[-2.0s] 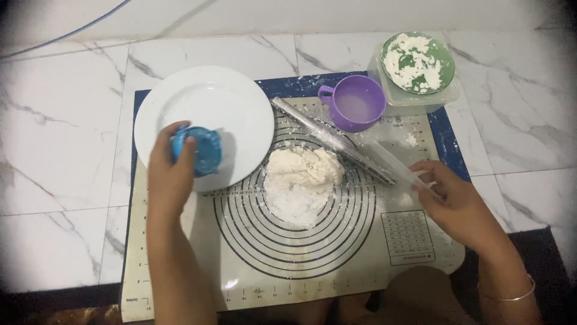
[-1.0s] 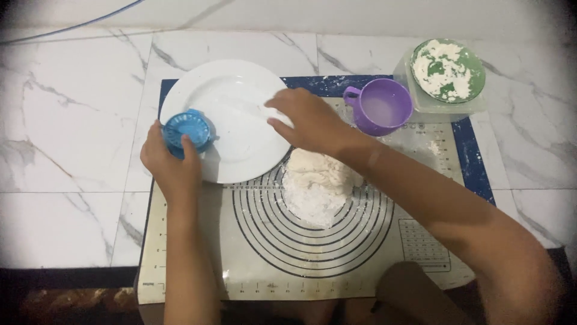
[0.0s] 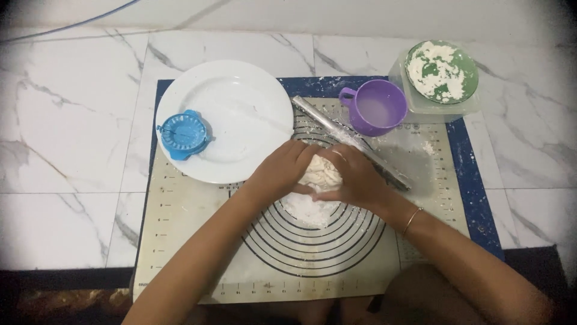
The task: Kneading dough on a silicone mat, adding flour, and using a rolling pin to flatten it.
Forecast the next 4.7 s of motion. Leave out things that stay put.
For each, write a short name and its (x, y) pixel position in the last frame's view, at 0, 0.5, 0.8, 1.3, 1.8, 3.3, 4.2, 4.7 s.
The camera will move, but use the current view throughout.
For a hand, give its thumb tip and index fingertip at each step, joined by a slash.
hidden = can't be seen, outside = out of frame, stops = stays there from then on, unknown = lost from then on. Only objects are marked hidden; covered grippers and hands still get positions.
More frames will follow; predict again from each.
lump of white dough: (320, 172) (320, 172) (319, 170) (319, 166) (295, 217) (254, 162) (253, 156) (250, 158)
left hand: (313, 197)/(316, 145) (311, 188)/(309, 153) (313, 189)/(306, 153) (316, 189)/(304, 147) (291, 245)/(276, 196) (255, 178)/(249, 128) (251, 161)/(242, 124) (226, 155)/(244, 131)
right hand: (311, 197)/(316, 152) (316, 182)/(317, 154) (318, 180)/(319, 153) (318, 188)/(319, 147) (321, 235)/(341, 169) (292, 194)/(295, 151) (315, 180)/(314, 179) (275, 131)/(267, 116)

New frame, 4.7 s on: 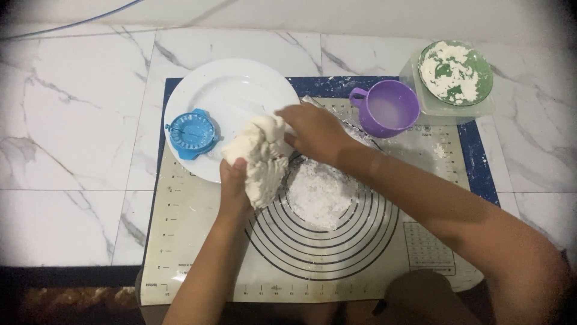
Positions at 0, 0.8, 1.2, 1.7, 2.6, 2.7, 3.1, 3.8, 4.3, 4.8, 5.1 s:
clear plastic knife: (261, 110) (353, 158) (353, 144) (337, 126) (337, 139) (328, 129) (310, 139) (311, 151) (347, 147) (342, 154) (356, 162)
lump of white dough: (261, 159) (270, 163) (285, 170) (287, 170) (279, 167) (276, 165) (272, 162) (263, 160) stops
left hand: (239, 157)/(256, 131) (252, 145)/(267, 142) (270, 162)/(280, 149) (274, 162)/(280, 152) (268, 156)/(279, 143) (262, 156)/(275, 144) (254, 155)/(269, 143) (245, 151)/(261, 137) stops
right hand: (286, 131)/(278, 115) (366, 170)/(358, 159) (369, 158)/(360, 141) (356, 147)/(345, 131) (355, 156)/(345, 141) (347, 141)/(339, 132) (334, 148)/(316, 141) (340, 156)/(323, 150) (304, 154)/(300, 153) (304, 177)/(298, 178) (328, 183)/(324, 185)

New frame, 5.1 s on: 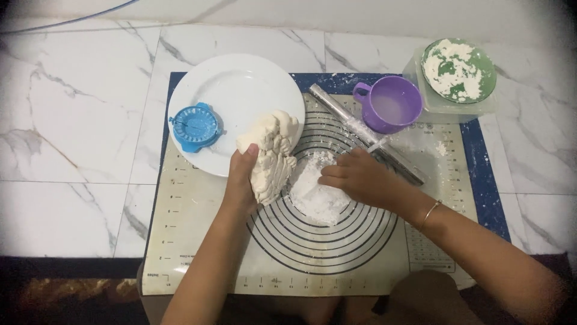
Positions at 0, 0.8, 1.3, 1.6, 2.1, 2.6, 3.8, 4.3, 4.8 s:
clear plastic knife: (359, 157) (331, 156) (324, 155) (311, 152) (271, 162) (317, 175) (354, 168) (349, 166) (356, 175)
lump of white dough: (270, 154) (255, 150) (246, 147) (228, 143) (215, 141) (226, 143) (251, 148) (256, 148) (257, 148)
left hand: (252, 147)/(265, 135) (228, 139)/(255, 127) (214, 136)/(241, 122) (191, 136)/(221, 116) (175, 138)/(201, 115) (187, 137)/(213, 114) (219, 138)/(246, 122) (225, 138)/(249, 125) (230, 137)/(253, 124)
right hand: (331, 179)/(327, 181) (303, 190)/(297, 192) (313, 158)/(300, 157) (288, 153)/(278, 139) (268, 171)/(268, 163) (314, 191)/(315, 174) (356, 183)/(341, 175) (369, 187)/(348, 164) (353, 202)/(336, 183)

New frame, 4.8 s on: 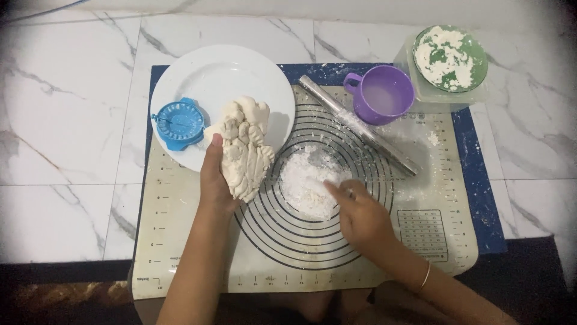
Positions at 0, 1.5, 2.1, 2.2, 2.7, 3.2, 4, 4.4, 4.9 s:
clear plastic knife: (345, 176) (357, 173) stops
lump of white dough: (243, 146) (262, 152) (263, 153) (263, 153) (262, 151) (276, 160) (310, 192) (292, 198) (293, 198)
left hand: (213, 136)/(238, 121) (250, 142)/(256, 135) (251, 142)/(261, 137) (252, 142)/(261, 135) (251, 141)/(259, 136) (273, 147)/(273, 137) (330, 230)/(323, 157) (259, 211)/(282, 133) (240, 181)/(274, 137)
right hand: (343, 200)/(326, 181) (296, 215)/(285, 198) (324, 219)/(308, 208) (325, 220)/(310, 209) (315, 212)/(311, 210) (341, 187)/(335, 179) (343, 190)/(333, 172) (305, 203)/(292, 188) (319, 201)/(304, 179)

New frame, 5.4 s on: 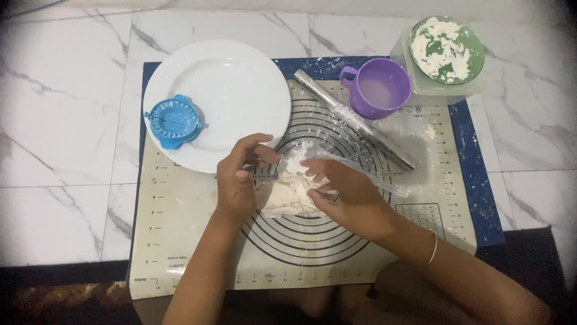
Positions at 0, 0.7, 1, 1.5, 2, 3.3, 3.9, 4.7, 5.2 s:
clear plastic knife: (370, 179) (370, 179) (370, 179) (370, 179) (370, 179) (367, 164) (365, 180) (330, 151) (390, 150)
steel rolling pin: (354, 119) (354, 119) (354, 119) (354, 119) (354, 119) (314, 126) (308, 130) (301, 125) (301, 124)
left hand: (235, 179)/(270, 138) (234, 163)/(263, 140) (224, 154)/(258, 137) (213, 151)/(251, 135) (221, 152)/(256, 138) (285, 141)/(289, 120) (280, 145)/(278, 124) (277, 142)/(273, 121) (280, 141)/(273, 122)
right hand: (303, 192)/(302, 168) (256, 209)/(281, 182) (260, 196)/(280, 181) (262, 191)/(285, 185) (330, 155)/(336, 147) (360, 178)/(364, 180) (376, 199)/(365, 181) (328, 155)/(334, 160) (394, 160)/(399, 161)

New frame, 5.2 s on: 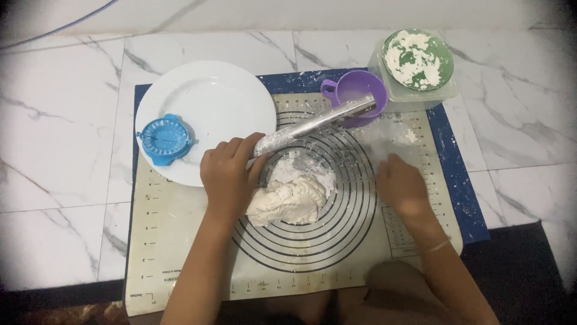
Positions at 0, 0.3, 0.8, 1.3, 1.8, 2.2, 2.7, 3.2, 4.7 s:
clear plastic knife: (373, 155) (358, 162) (395, 157) (395, 169) (332, 153) (351, 146) (388, 166) (419, 149) (406, 153)
steel rolling pin: (288, 135) (289, 135) (286, 134) (287, 135) (282, 133) (282, 132) (282, 133) (267, 149) (278, 170)
left hand: (268, 151)/(261, 134) (267, 153)/(261, 134) (267, 151)/(260, 133) (266, 152)/(261, 134) (264, 150)/(257, 132) (263, 149)/(255, 131) (264, 150)/(258, 132) (255, 161)/(256, 138) (279, 176)/(291, 145)
right hand: (382, 165)/(388, 165) (369, 177)/(369, 185) (412, 162)/(418, 167) (406, 175)/(414, 171) (343, 161)/(345, 177) (356, 155)/(356, 171) (399, 178)/(397, 186) (430, 175)/(428, 163) (408, 176)/(415, 172)

